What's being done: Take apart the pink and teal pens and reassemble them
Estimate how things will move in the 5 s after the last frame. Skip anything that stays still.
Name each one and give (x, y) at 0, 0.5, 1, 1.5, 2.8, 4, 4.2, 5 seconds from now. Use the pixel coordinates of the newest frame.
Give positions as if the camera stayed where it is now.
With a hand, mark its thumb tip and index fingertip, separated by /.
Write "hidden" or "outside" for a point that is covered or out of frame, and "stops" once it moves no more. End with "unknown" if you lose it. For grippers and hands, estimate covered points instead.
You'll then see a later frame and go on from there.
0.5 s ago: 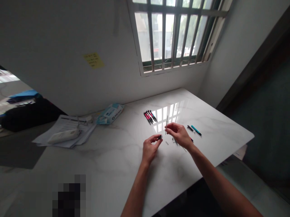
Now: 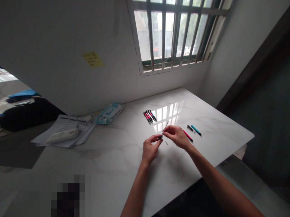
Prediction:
silver and black pen barrel: (159, 137) (156, 138) (154, 140) (156, 141) (157, 142) (146, 138) (147, 138) (151, 139)
thin pen refill: (165, 128) (156, 128) (154, 128) (157, 129) (161, 129) (155, 130) (156, 132) hidden
small pen spring: (167, 143) (168, 145) (170, 148) (162, 131) (161, 121) hidden hidden hidden
black pen grip section: hidden hidden hidden hidden hidden (165, 125) (163, 127) (159, 133)
left hand: (163, 139)/(162, 136) (158, 136)/(156, 132) (157, 136)/(155, 132) (159, 137)/(157, 134) (161, 139)/(159, 136) (149, 136)/(150, 135) (151, 137)/(152, 135) (154, 137)/(156, 136)
right hand: (163, 133)/(163, 134) (168, 141)/(168, 143) (170, 143)/(172, 143) (165, 133)/(162, 132) (162, 124)/(160, 121) (163, 127)/(161, 125) (162, 129)/(160, 127) (161, 134)/(159, 133)

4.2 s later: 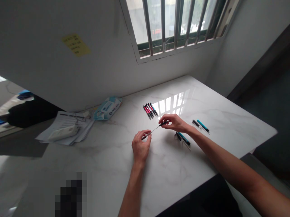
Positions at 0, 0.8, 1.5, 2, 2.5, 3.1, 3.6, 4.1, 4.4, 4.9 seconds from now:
black pen grip section: (164, 124) (159, 130) stops
right hand: (162, 126)/(160, 124) (161, 132)/(159, 130) (162, 130)/(162, 131) (161, 131)/(159, 128) (160, 126)/(163, 132) (161, 130)/(160, 128) (161, 131)/(160, 129) (161, 130)/(162, 130) stops

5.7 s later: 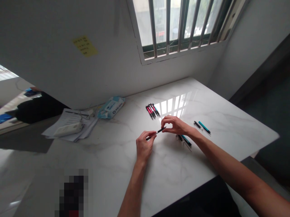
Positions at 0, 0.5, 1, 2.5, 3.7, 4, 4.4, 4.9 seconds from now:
silver and black pen barrel: (151, 136) (152, 136) (151, 137) (156, 109) stops
black pen grip section: (161, 130) (160, 131) (160, 133) (159, 113) stops
black pen grip section: (180, 138) (180, 138) (180, 138) (180, 138) (165, 138) (163, 135) (164, 136) (165, 137)
left hand: (156, 135)/(157, 133) (156, 135)/(157, 133) (154, 135)/(155, 132) (153, 136)/(157, 134) (167, 138)/(164, 134) (165, 137)/(163, 136) (167, 138)/(165, 138) (167, 139)/(166, 138)
right hand: (162, 132)/(162, 129) (162, 131)/(163, 130) (162, 134)/(162, 133) (167, 119)/(163, 115) (169, 145)/(162, 133) (177, 136)/(172, 130) (170, 136)/(169, 131) (169, 137)/(168, 133)

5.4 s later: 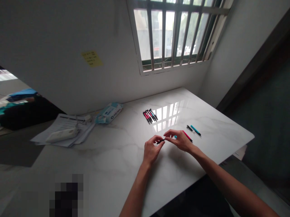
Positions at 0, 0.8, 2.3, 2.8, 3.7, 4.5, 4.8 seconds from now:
teal pen barrel: (176, 137) hidden (179, 141) (165, 146) (163, 143) (165, 141) (164, 140)
black pen grip section: (161, 141) (160, 142) (157, 136) (160, 137) (162, 139) hidden hidden
thin pen refill: (181, 148) (181, 148) (181, 148) (181, 148) (181, 148) (178, 142) (177, 141)
left hand: (164, 141)/(164, 141) (165, 141)/(164, 141) (161, 137)/(158, 137) (165, 140)/(162, 138) (166, 141)/(165, 138) stops
right hand: (165, 138)/(164, 138) (164, 139)/(165, 142) (185, 147)/(171, 135) (168, 153)/(159, 135) (173, 136)/(170, 135) (167, 140)/(165, 135) (178, 140)/(180, 140)

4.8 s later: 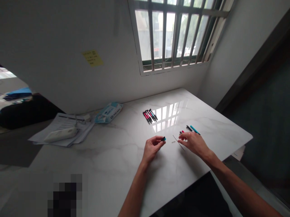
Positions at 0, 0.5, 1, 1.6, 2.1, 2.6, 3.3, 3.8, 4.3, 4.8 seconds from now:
teal pen barrel: (164, 139) (162, 139) (163, 139) (159, 140) (159, 139) (160, 138) (161, 139) (155, 139) stops
black pen grip section: hidden hidden hidden hidden hidden hidden hidden (176, 126) (174, 132) (175, 132)
thin pen refill: (177, 140) (172, 136) (168, 129) (160, 130) (159, 129) (165, 132) (166, 134) stops
small pen spring: (173, 142) (173, 142) (173, 142) (173, 143) (171, 128) (170, 126) hidden hidden hidden hidden
left hand: (167, 141)/(165, 139) (165, 141)/(164, 139) (166, 141)/(165, 139) (162, 138)/(160, 136) (161, 138)/(159, 135) (163, 139)/(162, 137) (165, 139)/(164, 138) (158, 139)/(159, 137) stops
right hand: (178, 140)/(179, 140) (176, 137)/(176, 139) (166, 133)/(166, 131) (174, 142)/(172, 144) (172, 130)/(171, 130) (171, 127)/(171, 120) (164, 140)/(163, 137) (174, 127)/(173, 125) (172, 134)/(170, 132) (173, 134)/(171, 131)

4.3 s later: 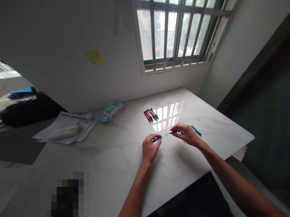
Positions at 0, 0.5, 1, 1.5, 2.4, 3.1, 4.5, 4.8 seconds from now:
black pen grip section: (175, 131) (176, 131) (164, 134) (159, 134) (159, 134) (160, 133) (160, 134) (160, 136)
right hand: (173, 134)/(171, 131) (174, 133)/(172, 130) (163, 136)/(161, 134) (157, 136)/(157, 134) (161, 132)/(163, 135) (161, 134)/(161, 133) (160, 134)/(162, 135) (160, 138)/(162, 137)

